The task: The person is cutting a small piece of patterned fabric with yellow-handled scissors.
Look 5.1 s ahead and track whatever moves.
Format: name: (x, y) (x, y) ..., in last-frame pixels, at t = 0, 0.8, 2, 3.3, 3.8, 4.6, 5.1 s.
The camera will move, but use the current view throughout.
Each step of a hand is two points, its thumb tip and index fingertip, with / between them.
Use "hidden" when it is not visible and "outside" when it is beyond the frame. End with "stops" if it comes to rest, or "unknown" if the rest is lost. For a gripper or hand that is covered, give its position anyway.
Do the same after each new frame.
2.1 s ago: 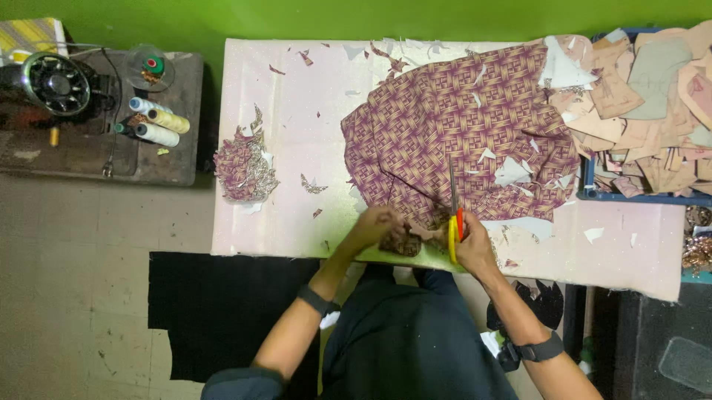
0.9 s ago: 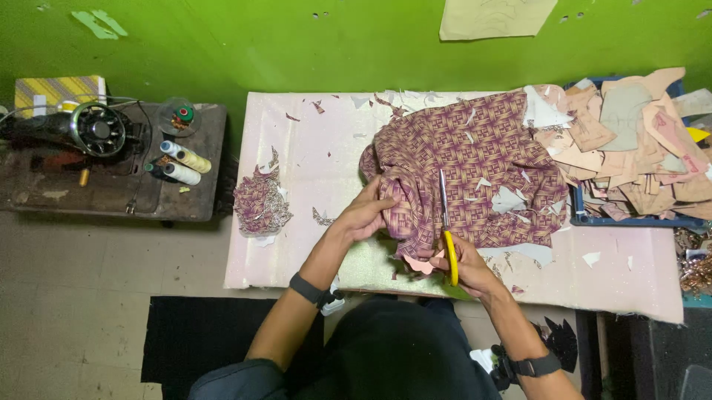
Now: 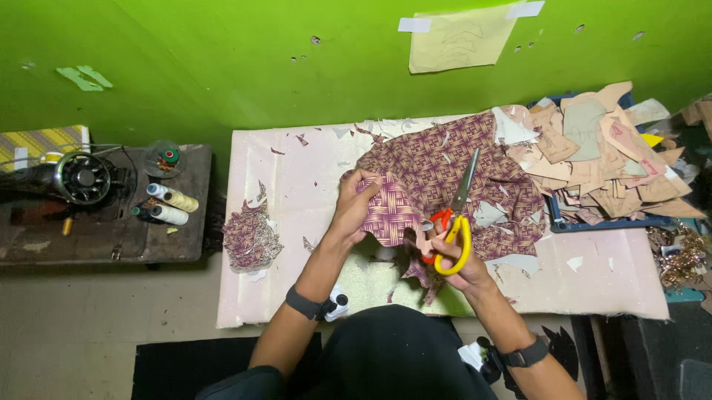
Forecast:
yellow and red handled scissors: (456, 218) (426, 181) (422, 208) (417, 211) (429, 273) (407, 252) (406, 252)
large purple patterned fabric: (456, 187) (446, 187) (437, 187) (441, 192) (440, 193) (447, 190) (449, 190)
small pink paper template: (423, 241) (379, 188) (382, 238) (373, 233) (360, 221) (371, 228) (369, 227)
left hand: (381, 178)/(380, 180) (345, 224)/(342, 244) (358, 220)/(377, 221) (371, 238)/(372, 222) (360, 225)/(357, 210) (372, 232)/(369, 216) (371, 232)/(367, 215)
right hand: (435, 244)/(439, 231) (394, 194)/(405, 184) (398, 231)/(410, 225) (403, 227)/(411, 225) (437, 272)/(439, 303) (411, 255)/(406, 278) (412, 254)/(407, 280)

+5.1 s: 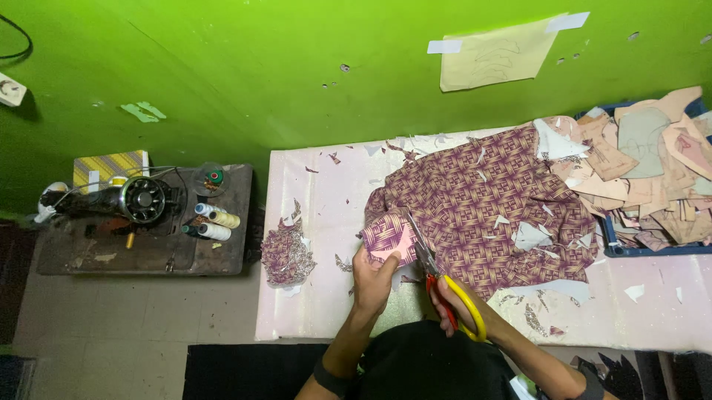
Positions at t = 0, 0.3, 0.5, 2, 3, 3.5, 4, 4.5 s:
yellow and red handled scissors: (435, 273) (436, 275) (433, 273) (439, 277) (453, 286) (459, 289) (463, 286) (457, 282)
small pink paper template: (396, 248) (398, 248) (399, 247) (402, 254) (394, 261) (390, 274) stops
left hand: (398, 253)/(394, 235) (399, 252)/(395, 234) (401, 251)/(396, 235) (401, 260)/(401, 241) (386, 265)/(392, 242) (382, 278)/(397, 254) stops
right hand: (442, 276)/(437, 303) (444, 278)/(435, 303) (439, 278)/(428, 297) (448, 279)/(445, 312) (471, 295)/(463, 316) (482, 298)/(466, 314) (464, 296)/(473, 304) (485, 287)/(475, 302)

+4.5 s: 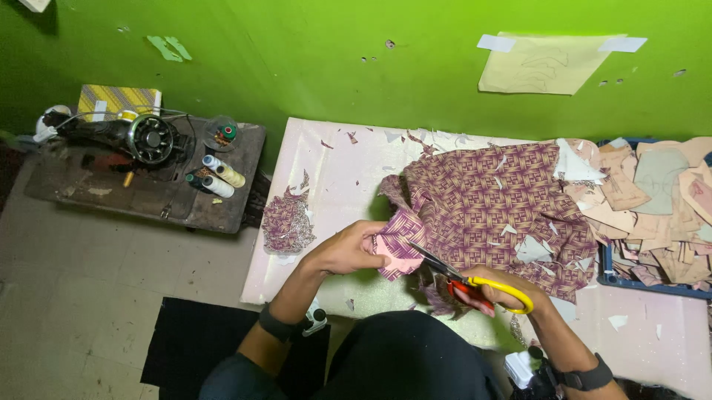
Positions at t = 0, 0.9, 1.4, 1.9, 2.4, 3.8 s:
small pink paper template: (396, 260) (391, 266) (392, 268) (395, 273) (398, 276) (416, 268)
left hand: (389, 264)/(409, 241) (384, 268)/(403, 246) (381, 268)/(404, 240) (385, 273)/(407, 245) (389, 277)/(409, 250) (408, 270)/(420, 245)
right hand: (492, 289)/(475, 302) (481, 284)/(464, 296) (482, 293)/(491, 284) (491, 298)/(463, 268) (490, 305)/(460, 270) (489, 300)/(465, 284)

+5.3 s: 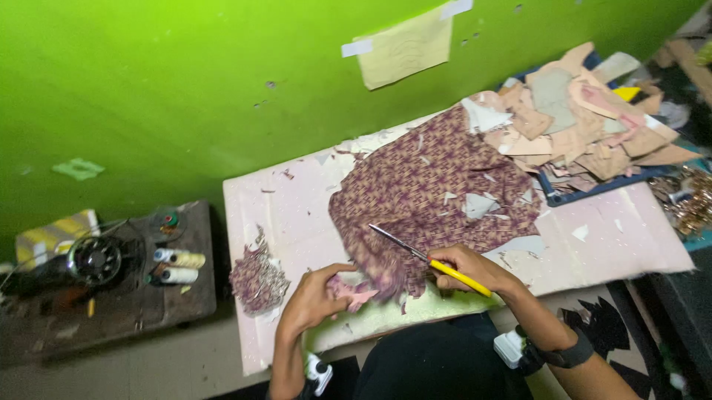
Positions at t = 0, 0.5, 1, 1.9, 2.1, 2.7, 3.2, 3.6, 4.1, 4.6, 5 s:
yellow and red handled scissors: (432, 262) (516, 222) (625, 131) (669, 78) (636, 92) (593, 105) (578, 119) (579, 123) (552, 151) (525, 156) (538, 153)
small pink paper template: (354, 294) (360, 258) (558, 143) (595, 129) (594, 139) (549, 129) (527, 116) (513, 115) (513, 97) (524, 96) (526, 97)
small patterned fabric piece: (343, 289) (348, 255) (552, 132) (587, 124) (592, 130) (544, 122) (521, 109) (511, 111) (506, 90) (519, 89) (522, 90)
left hand: (347, 304)/(353, 268) (351, 261)/(336, 219) (558, 151)/(511, 89) (608, 129)/(561, 96) (597, 133)/(582, 123) (558, 137)/(545, 131) (540, 113)/(526, 111) (537, 121)/(519, 112) (523, 100)/(501, 106) (536, 95)/(523, 100) (540, 97)/(524, 107)
right hand: (432, 288)/(444, 274) (500, 244)/(518, 240) (576, 157)/(599, 149) (607, 107)/(637, 94) (590, 121)/(613, 111) (555, 126)/(573, 115) (541, 142)/(558, 133) (545, 141)/(560, 133) (577, 164)/(524, 173) (546, 169)/(513, 168) (564, 164)/(514, 174)

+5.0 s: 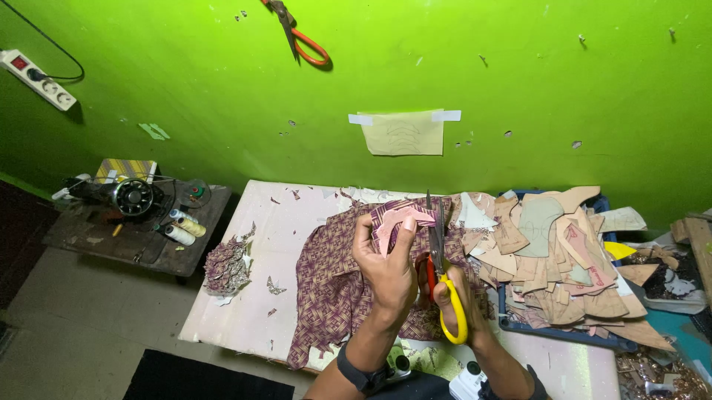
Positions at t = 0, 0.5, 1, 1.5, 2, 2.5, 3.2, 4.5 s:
yellow and red handled scissors: (441, 272) (453, 273) (454, 284) (455, 284) (456, 284) (456, 283) (457, 282) (499, 261)
small pink paper template: (398, 217) (389, 214) (398, 218) (401, 219) (404, 224) (410, 227) (417, 231) (434, 255)
small patterned fabric piece: (396, 210) (388, 208) (398, 211) (402, 212) (402, 215) (409, 218) (414, 222) (436, 247)
left hand: (409, 222)/(394, 224) (398, 219)/(384, 215) (410, 225)/(399, 217) (413, 226)/(402, 220) (415, 232)/(402, 220) (422, 238)/(410, 223) (427, 240)/(416, 225) (440, 263)/(437, 249)
right hand: (440, 290)/(427, 282) (444, 290)/(439, 287) (457, 304)/(443, 293) (455, 303)/(443, 294) (456, 307)/(454, 297) (458, 303)/(449, 294) (460, 307)/(447, 291) (452, 269)/(468, 263)

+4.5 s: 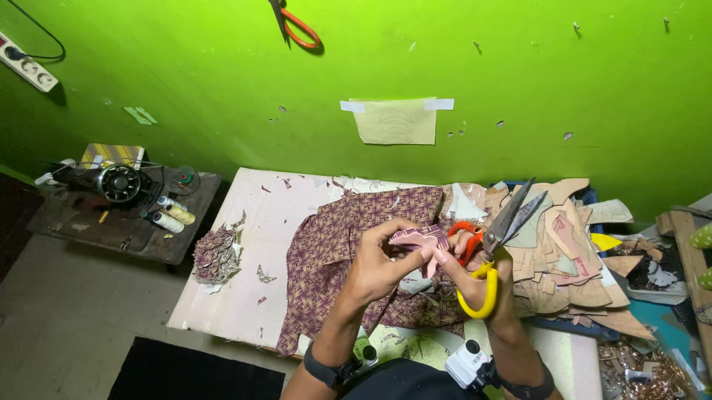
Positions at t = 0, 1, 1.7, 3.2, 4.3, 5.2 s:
yellow and red handled scissors: (487, 250) (448, 285) (448, 283) (499, 254) (446, 282) (453, 286)
small pink paper template: (423, 243) (409, 233) (410, 235) (433, 255) (415, 239) (414, 239)
small patterned fabric piece: (425, 236) (405, 225) (407, 227) (433, 246) (407, 231) (407, 233)
left hand: (428, 252)/(425, 238) (414, 240)/(410, 225) (416, 243)/(410, 229) (428, 269)/(430, 254) (417, 240)/(418, 235) (418, 245)/(418, 242)
right hand: (441, 258)/(457, 252) (453, 309)/(439, 297) (444, 306)/(448, 295) (448, 266)/(464, 255) (439, 298)/(435, 294) (453, 307)/(452, 300)

